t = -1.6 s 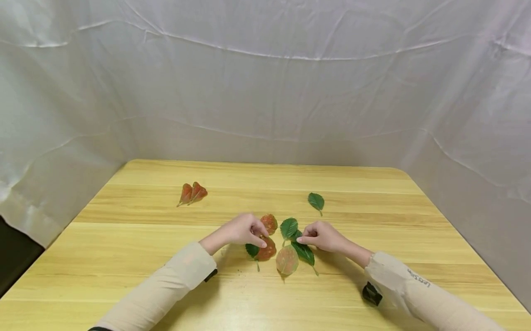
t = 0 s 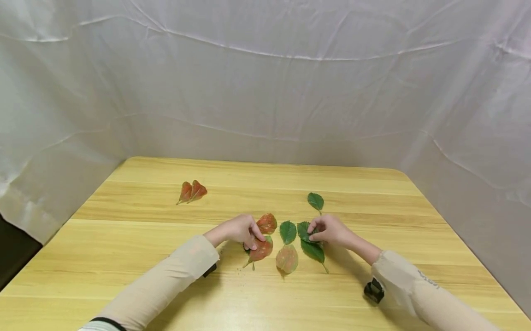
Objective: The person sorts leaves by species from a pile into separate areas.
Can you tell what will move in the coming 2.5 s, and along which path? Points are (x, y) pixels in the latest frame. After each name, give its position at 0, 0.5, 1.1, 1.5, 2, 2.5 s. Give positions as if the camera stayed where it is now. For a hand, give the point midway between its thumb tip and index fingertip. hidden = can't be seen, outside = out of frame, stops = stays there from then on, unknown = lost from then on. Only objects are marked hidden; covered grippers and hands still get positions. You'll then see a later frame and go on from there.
broad green leaf: (304, 231) (310, 220) (323, 207) (328, 195) stops
right hand: (311, 237) (315, 226) (329, 212) (332, 200) stops

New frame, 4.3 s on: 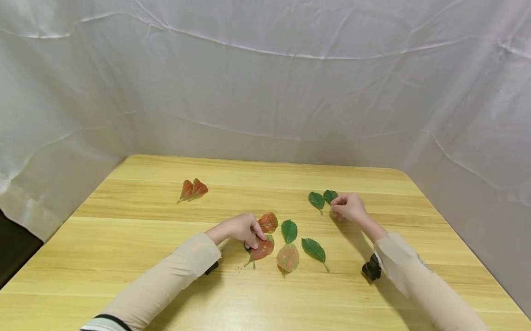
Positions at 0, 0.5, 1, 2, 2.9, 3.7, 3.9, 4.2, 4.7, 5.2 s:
speckled red leaf: (268, 222) (268, 222) (268, 222) (268, 222) (268, 222) (268, 222) (268, 223) (268, 223) (265, 222) (255, 213)
left hand: (263, 244) (263, 245) (263, 245) (263, 245) (264, 241) (265, 218) (266, 218) (267, 221) (265, 221) (255, 212)
right hand: (333, 207) (329, 217) (323, 225) (314, 244) stops

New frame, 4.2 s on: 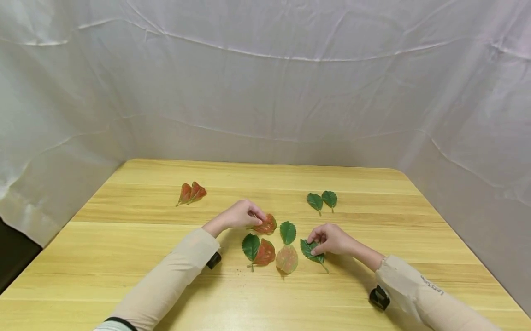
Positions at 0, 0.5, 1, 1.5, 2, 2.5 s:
speckled red leaf: (266, 224) (263, 224) (254, 215) (240, 204) (225, 196) (213, 193)
left hand: (266, 222) (264, 223) (253, 214) (240, 203) (225, 195) (214, 192)

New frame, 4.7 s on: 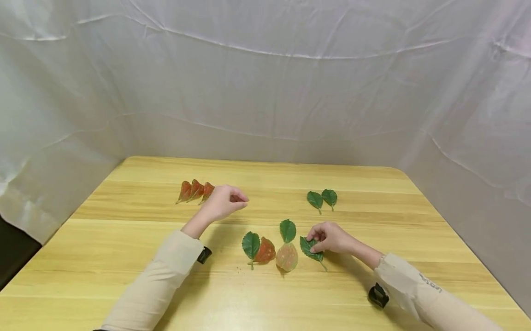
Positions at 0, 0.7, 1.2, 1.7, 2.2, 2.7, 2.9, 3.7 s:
elongated green leaf: hidden (312, 248) (312, 249) (311, 248) (312, 248) (312, 249) (312, 248) (325, 220)

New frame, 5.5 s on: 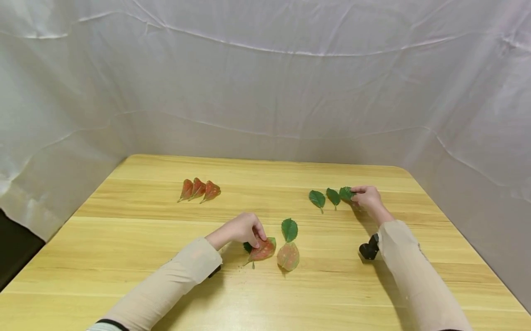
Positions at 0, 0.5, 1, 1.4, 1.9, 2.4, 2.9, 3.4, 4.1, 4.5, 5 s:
right hand: (353, 194) (352, 198) (354, 199) (351, 200) (341, 205) (330, 214) (318, 225) (307, 237) (293, 251) (291, 256) (291, 260)

